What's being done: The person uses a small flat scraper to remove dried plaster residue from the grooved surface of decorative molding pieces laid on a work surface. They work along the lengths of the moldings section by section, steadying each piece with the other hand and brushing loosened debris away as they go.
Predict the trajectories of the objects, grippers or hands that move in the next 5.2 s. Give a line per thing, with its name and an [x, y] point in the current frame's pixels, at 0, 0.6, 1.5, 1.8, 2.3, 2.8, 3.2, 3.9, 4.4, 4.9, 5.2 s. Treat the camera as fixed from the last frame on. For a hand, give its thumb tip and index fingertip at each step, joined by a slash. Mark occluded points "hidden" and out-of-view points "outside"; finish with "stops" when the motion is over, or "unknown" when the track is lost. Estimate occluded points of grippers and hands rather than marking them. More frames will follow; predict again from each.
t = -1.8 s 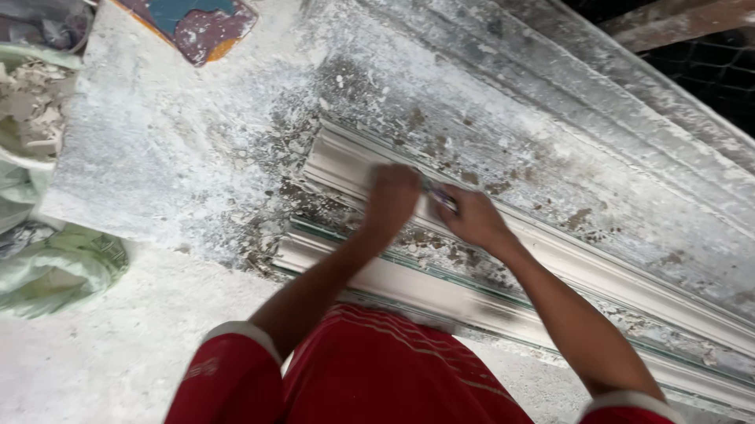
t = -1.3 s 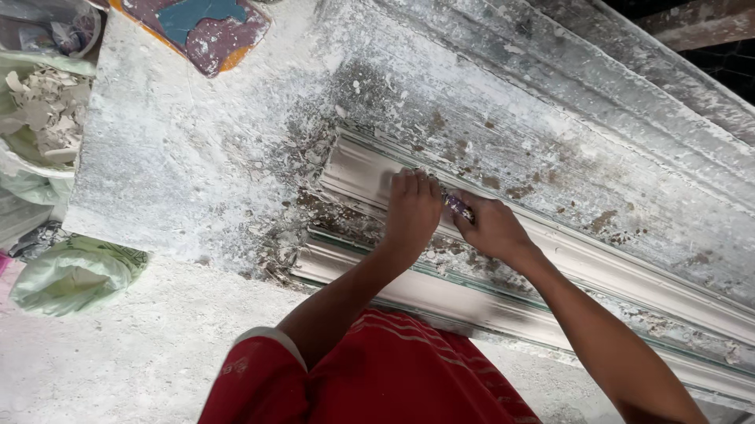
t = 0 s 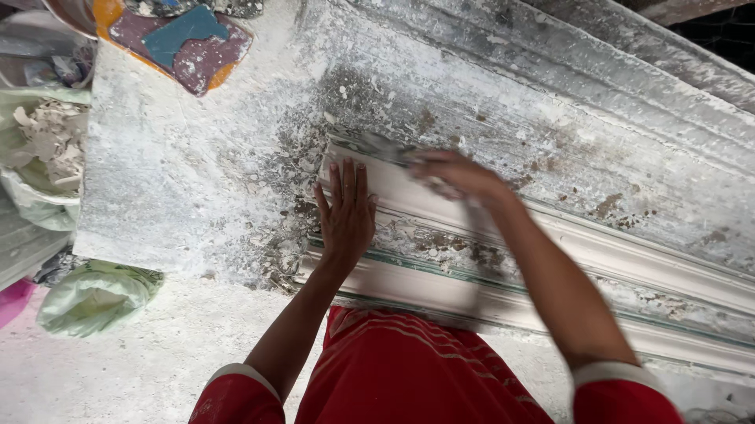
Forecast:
small metal scraper with purple patterned handle: [402, 155] [364, 159] [424, 164] [432, 168] [406, 175] [419, 178] [459, 193] [431, 177] [456, 176] [450, 173] [530, 199]
left hand: [373, 197]/[358, 165] [356, 186]/[354, 163] [410, 172]/[422, 158] [422, 182]/[438, 168] [366, 167]/[397, 165] [382, 173]/[411, 173] [427, 188]/[447, 186] [427, 182]/[433, 174] [449, 186]/[454, 175] [451, 186]/[448, 173] [514, 199]/[516, 186]
right hand: [415, 172]/[412, 159] [364, 171]/[361, 162] [536, 271]/[565, 271] [533, 270]/[563, 269] [523, 266]/[558, 269] [522, 258]/[567, 266] [519, 258]/[563, 263] [518, 259]/[560, 263] [516, 259]/[559, 264] [512, 257]/[554, 262] [508, 251]/[551, 256]

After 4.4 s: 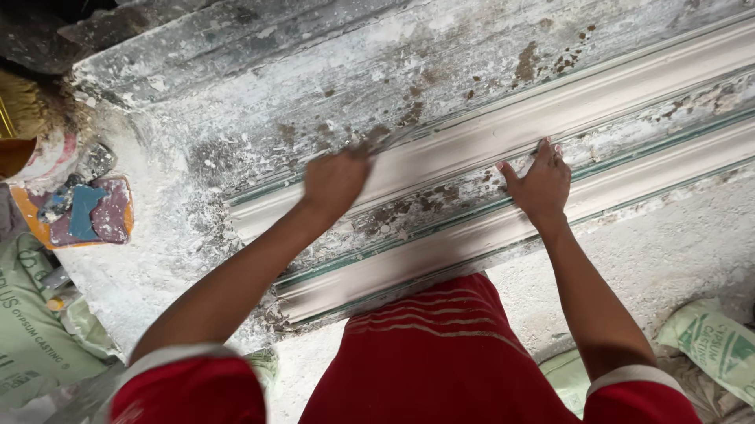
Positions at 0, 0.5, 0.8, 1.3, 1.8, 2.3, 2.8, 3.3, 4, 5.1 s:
small metal scraper with purple patterned handle: [367, 145] [361, 146] [455, 109] [321, 168] [363, 157] [392, 149] [417, 145] [412, 150] [447, 133] [594, 65]
left hand: [366, 158]/[367, 145] [367, 156]/[362, 146] [438, 122]/[434, 108] [294, 183]/[320, 157] [326, 178]/[355, 154] [355, 169]/[380, 147] [380, 167]/[407, 141] [386, 165]/[407, 147] [425, 148]/[448, 126] [565, 76]/[558, 81]
right hand: [500, 166]/[549, 140] [494, 167]/[542, 141] [485, 166]/[532, 140] [577, 135]/[625, 101] [566, 128]/[628, 95] [570, 130]/[632, 98] [572, 139]/[635, 106] [570, 145]/[632, 112] [570, 142]/[632, 109] [566, 134]/[629, 101]

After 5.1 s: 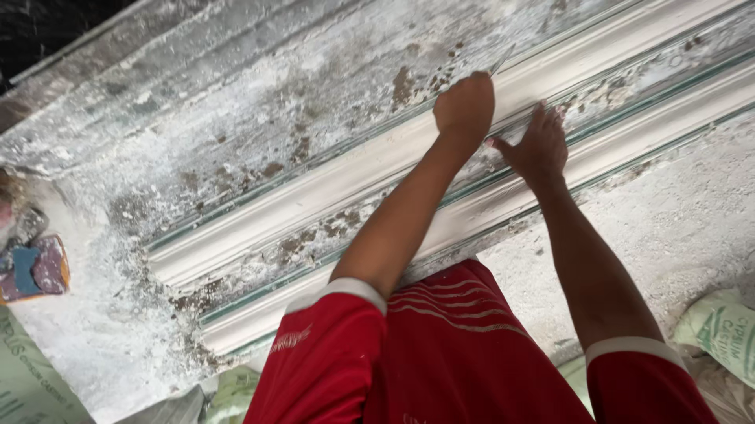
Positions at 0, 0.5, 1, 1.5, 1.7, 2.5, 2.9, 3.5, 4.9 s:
small metal scraper with purple patterned handle: [491, 74] [371, 124] [523, 56] [497, 83] [584, 34] [397, 115] outside [497, 78] [531, 41]
left hand: [464, 89]/[464, 93] [365, 136]/[356, 135] [509, 76]/[516, 52] [478, 109]/[502, 80] [551, 60]/[565, 43] [401, 119]/[397, 104] [594, 12]/[587, 9] [468, 101]/[494, 75] [539, 47]/[522, 33]
right hand: [488, 142]/[545, 102] [471, 146]/[523, 112] [624, 83]/[664, 47] [614, 78]/[676, 33] [622, 77]/[684, 29] [629, 72]/[694, 22] [628, 69]/[695, 17] [612, 78]/[672, 36] [734, 24]/outside

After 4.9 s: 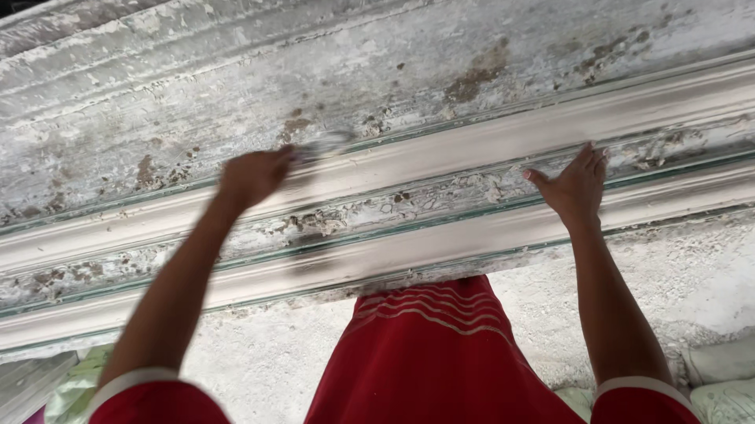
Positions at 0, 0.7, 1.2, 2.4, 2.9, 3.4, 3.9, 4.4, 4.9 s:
small metal scraper with purple patterned handle: [308, 151] [462, 121] [669, 84] [498, 109] outside [527, 118] [591, 97] [534, 109] [586, 88]
left hand: [306, 160]/[307, 140] [441, 136]/[461, 117] [628, 100]/[631, 91] [494, 117]/[503, 93] outside [525, 130]/[536, 111] [560, 114]/[586, 94] [527, 124]/[527, 111] [588, 97]/[578, 90]
right hand: [522, 173]/[592, 142] [516, 172]/[587, 143] [521, 187]/[557, 146] [655, 141]/[736, 109] [687, 140]/[718, 115] outside outside outside outside

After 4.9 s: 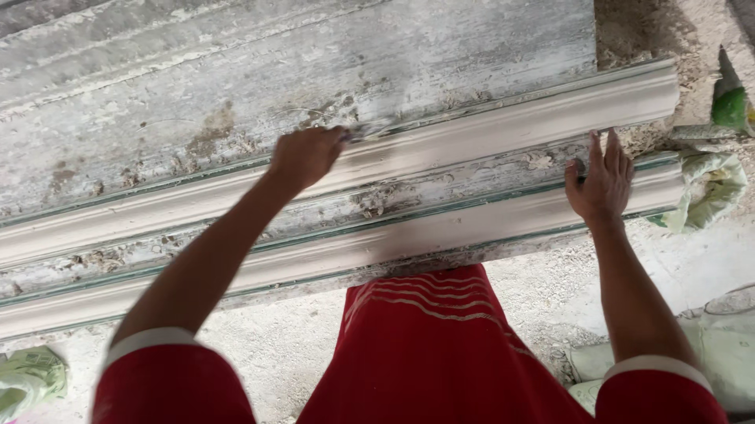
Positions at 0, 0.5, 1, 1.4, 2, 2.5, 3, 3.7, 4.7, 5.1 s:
small metal scraper with purple patterned handle: [353, 134] [375, 130] [386, 146] [406, 140] [427, 136] [474, 132] [426, 120] [476, 111] [473, 126] [548, 109]
left hand: [351, 144]/[350, 135] [367, 141]/[368, 132] [381, 152]/[397, 138] [391, 150]/[406, 137] [404, 148]/[420, 131] [449, 149]/[462, 132] [419, 131]/[434, 115] [461, 121]/[474, 104] [447, 138]/[474, 123] [536, 117]/[539, 111]
right hand: [570, 158]/[594, 128] [567, 162]/[589, 134] [561, 166]/[585, 137] [559, 165]/[583, 137] [557, 166]/[582, 137] [553, 172]/[581, 143] [555, 168]/[580, 137] [554, 171]/[578, 144] [549, 173]/[580, 145] [544, 174]/[578, 144]

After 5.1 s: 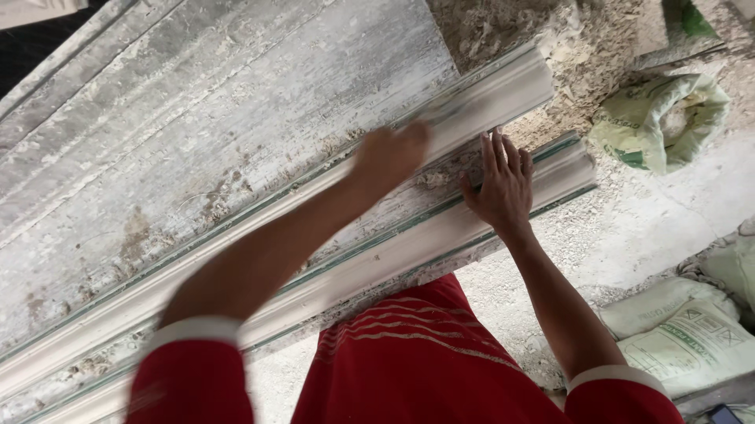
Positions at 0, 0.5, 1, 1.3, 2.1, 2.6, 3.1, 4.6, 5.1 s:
small metal scraper with purple patterned handle: [429, 120] [369, 132] [533, 33] [392, 118] [441, 23] [449, 27] [457, 30] [230, 371] outside
left hand: [420, 132]/[422, 124] [362, 140]/[371, 124] [519, 47]/[513, 42] [387, 126]/[386, 112] [417, 45]/[430, 21] [446, 37]/[453, 44] [428, 49]/[443, 28] [248, 380]/[235, 376] outside
right hand: [465, 174]/[489, 134] [467, 167]/[491, 133] [468, 168]/[493, 133] [465, 168]/[490, 134] [469, 162]/[493, 123] [469, 166]/[491, 128] [468, 165]/[491, 127] [252, 302]/[249, 294] [163, 396]/[165, 385]

